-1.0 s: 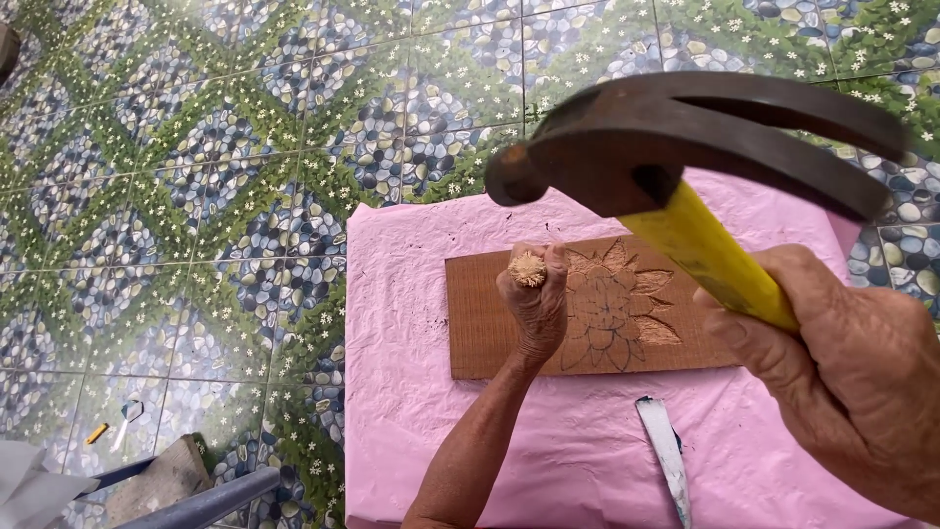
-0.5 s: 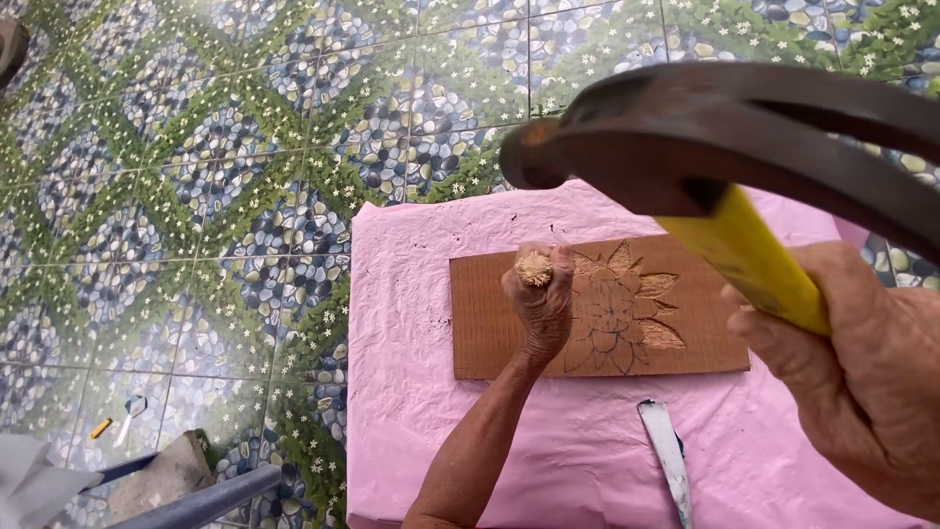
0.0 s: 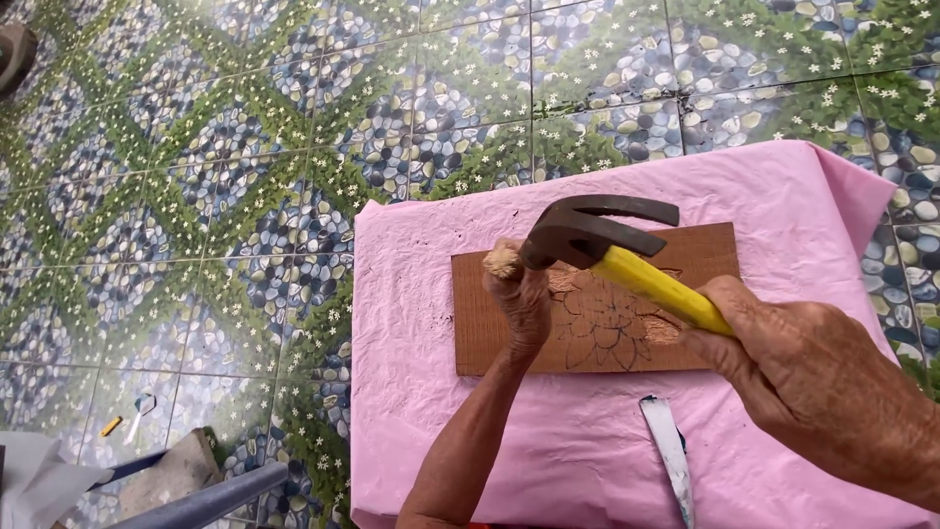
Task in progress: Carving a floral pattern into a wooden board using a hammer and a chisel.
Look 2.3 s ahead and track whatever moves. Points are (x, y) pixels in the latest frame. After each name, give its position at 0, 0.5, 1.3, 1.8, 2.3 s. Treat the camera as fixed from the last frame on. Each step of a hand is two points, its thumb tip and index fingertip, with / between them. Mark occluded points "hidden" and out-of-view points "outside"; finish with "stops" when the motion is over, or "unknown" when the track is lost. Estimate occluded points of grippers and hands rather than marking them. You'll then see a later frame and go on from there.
claw hammer with yellow handle: (617, 262) (633, 264) (585, 272) (577, 275) (630, 277)
wooden-handled chisel: (510, 267) (500, 266) (518, 281) (512, 286) (522, 266)
left hand: (538, 246)/(530, 243) (521, 240)/(521, 265) (543, 252)/(549, 259) (548, 262)/(548, 268) (562, 251)/(551, 252)
right hand: (698, 346)/(713, 326) (708, 350)/(720, 333) (673, 334)/(679, 310) (660, 341)/(672, 319) (711, 361)/(715, 329)

